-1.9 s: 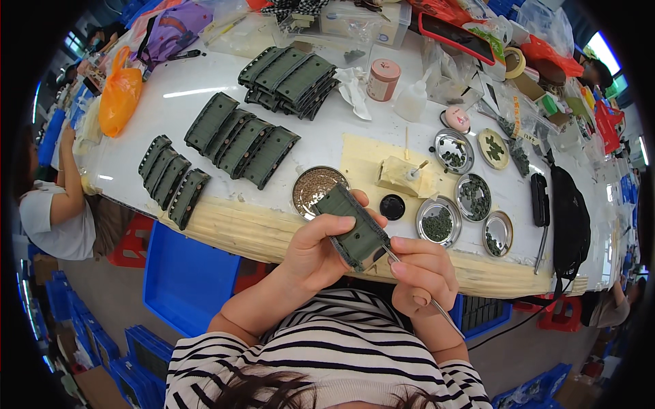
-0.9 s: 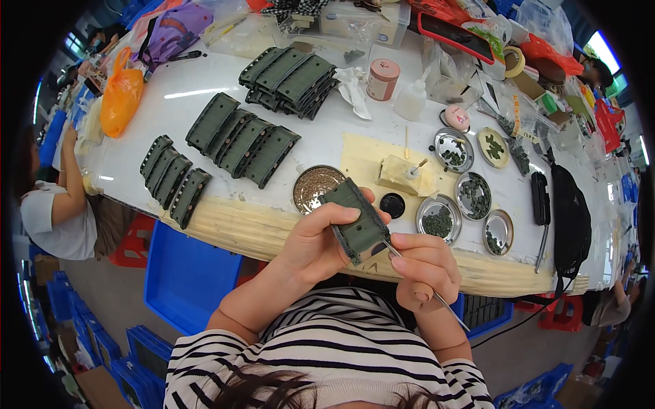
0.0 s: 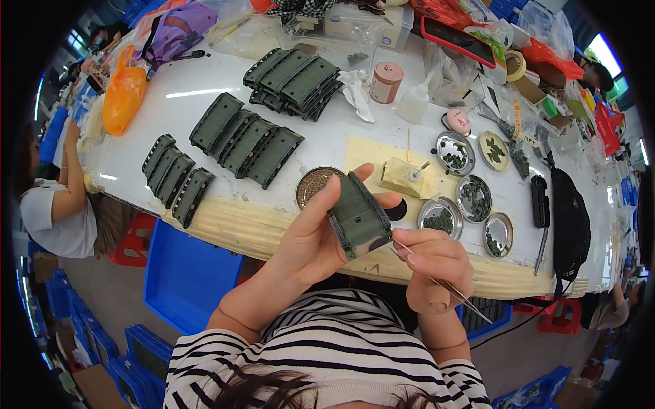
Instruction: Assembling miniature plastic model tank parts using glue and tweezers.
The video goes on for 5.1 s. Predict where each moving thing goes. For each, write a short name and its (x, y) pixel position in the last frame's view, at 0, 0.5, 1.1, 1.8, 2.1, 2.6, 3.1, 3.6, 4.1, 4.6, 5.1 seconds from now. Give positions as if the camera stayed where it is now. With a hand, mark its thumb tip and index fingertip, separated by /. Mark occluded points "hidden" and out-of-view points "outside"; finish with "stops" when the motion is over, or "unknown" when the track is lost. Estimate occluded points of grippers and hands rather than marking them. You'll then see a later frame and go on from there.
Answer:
dark green model tank panel: (357, 216) (341, 198) (290, 193) (285, 196) (314, 213) (358, 247) (360, 247) (333, 209) (317, 197) (325, 192) (340, 197)
metal tweezers: (441, 281) (417, 293) (420, 234) (375, 207) (409, 226) (429, 246) (429, 233) (450, 226) (437, 220) (450, 241) (428, 259)
left hand: (322, 174)/(369, 170) (288, 168)/(341, 188) (250, 170)/(283, 153) (284, 189)/(271, 150) (305, 194)/(322, 194) (349, 208)/(359, 234) (350, 210)/(362, 239) (335, 210)/(327, 161) (314, 195)/(317, 163) (312, 191)/(319, 165) (328, 196)/(335, 169)
right hand: (419, 310)/(407, 257) (373, 306)/(380, 254) (375, 230)/(374, 215) (347, 203)/(350, 197) (372, 215)/(364, 206) (390, 241)/(379, 230) (405, 225)/(383, 225) (428, 209)/(414, 211) (414, 206)/(407, 208) (421, 222)/(414, 219) (396, 247)/(383, 238)

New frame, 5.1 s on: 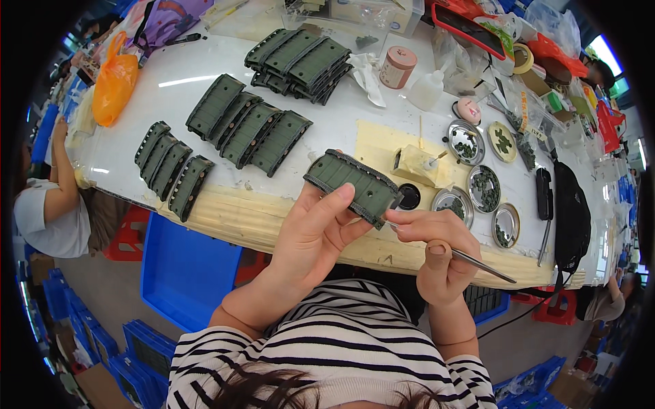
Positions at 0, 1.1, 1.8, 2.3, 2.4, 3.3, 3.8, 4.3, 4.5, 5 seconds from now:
dark green model tank panel: (354, 186) (357, 189) (365, 194) (372, 197) (370, 197) (371, 179) (375, 187) (378, 230) (378, 242) (370, 199)
metal tweezers: (450, 252) (440, 270) (432, 290) (455, 293) (473, 287) (466, 275) (465, 275) (512, 201) (509, 198) (523, 238)
right hand: (418, 239)/(403, 230) (401, 254)/(398, 237) (388, 282)/(400, 254) (420, 294)/(422, 262) (465, 305)/(442, 264) (460, 289)/(441, 241) (453, 281)/(435, 241) (499, 187)/(493, 191) (496, 185)/(490, 190) (508, 217)/(496, 205)

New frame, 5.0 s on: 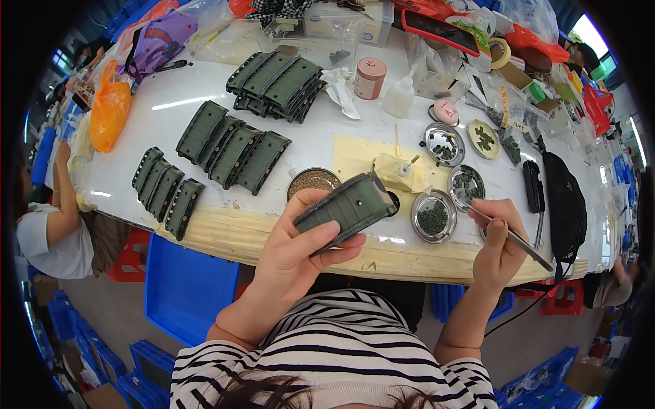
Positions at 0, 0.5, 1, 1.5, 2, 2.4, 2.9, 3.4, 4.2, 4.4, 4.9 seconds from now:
dark green model tank panel: (346, 210) (367, 230) (369, 223) (364, 213) (369, 248) (353, 248) (358, 248) (358, 246) (344, 270) stops
metal tweezers: (505, 233) (413, 295) (435, 264) (441, 270) (435, 276) (410, 300) (404, 300) (398, 297) (427, 297) stops
left hand: (326, 226)/(329, 192) (350, 232)/(363, 234) (350, 233)/(365, 241) (346, 223)/(359, 200) (368, 257)/(374, 221) (360, 259)/(368, 227) (359, 258)/(366, 234) (364, 259)/(370, 234) (352, 270)/(370, 250) (351, 270)/(370, 249) (354, 276)/(372, 259)
right hand: (486, 214)/(474, 203) (373, 291)/(379, 255) (399, 269)/(389, 242) (421, 278)/(402, 248) (432, 300)/(393, 259) (373, 301)/(381, 268) (364, 294)/(377, 255) (363, 291)/(377, 256) (390, 290)/(389, 270) (390, 291)/(388, 271) (385, 294)/(387, 273)

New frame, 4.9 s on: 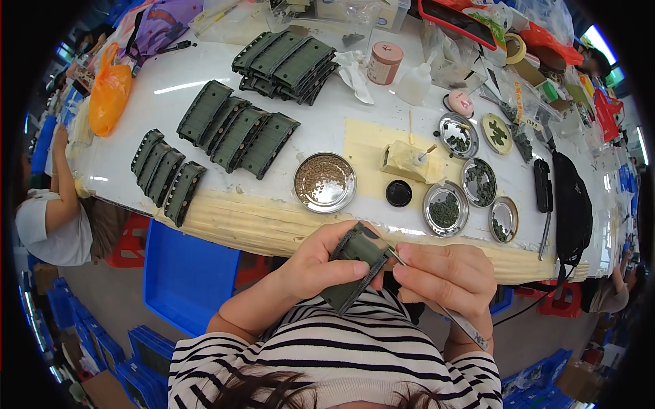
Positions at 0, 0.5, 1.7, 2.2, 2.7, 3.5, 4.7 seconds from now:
dark green model tank panel: (355, 266) (353, 266) (370, 254) (385, 252) (382, 255) (381, 235) (394, 220)
metal tweezers: (438, 299) (443, 291) (532, 235) (475, 252) (467, 258) (424, 284) (422, 303)
left hand: (364, 269)/(383, 251) (353, 254)/(384, 251) (378, 251)/(390, 239) (390, 228)/(401, 244) (385, 224)/(398, 247) (385, 248)/(392, 190) (404, 264)/(369, 178)
right hand: (396, 289)/(401, 268) (397, 296)/(407, 264) (507, 214)/(503, 213) (438, 243)/(433, 235) (418, 254)/(419, 240) (388, 275)/(394, 245) (392, 285)/(395, 249)

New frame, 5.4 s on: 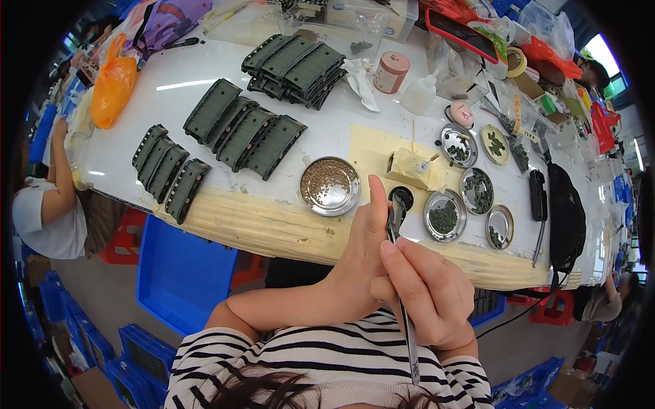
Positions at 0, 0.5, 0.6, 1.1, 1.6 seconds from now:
dark green model tank panel: (395, 217) (397, 225) (396, 226) (393, 221) (385, 228)
metal tweezers: (403, 306) (413, 315) (411, 318) (409, 315) (421, 316)
left hand: (407, 262)/(368, 181) (409, 263)/(373, 186) (405, 262)/(371, 185) (400, 249)/(366, 181) (397, 249)/(371, 181)
right hand: (396, 277)/(393, 246) (402, 292)/(395, 255) (401, 291)/(393, 257) (397, 285)/(391, 255) (401, 296)/(404, 263)

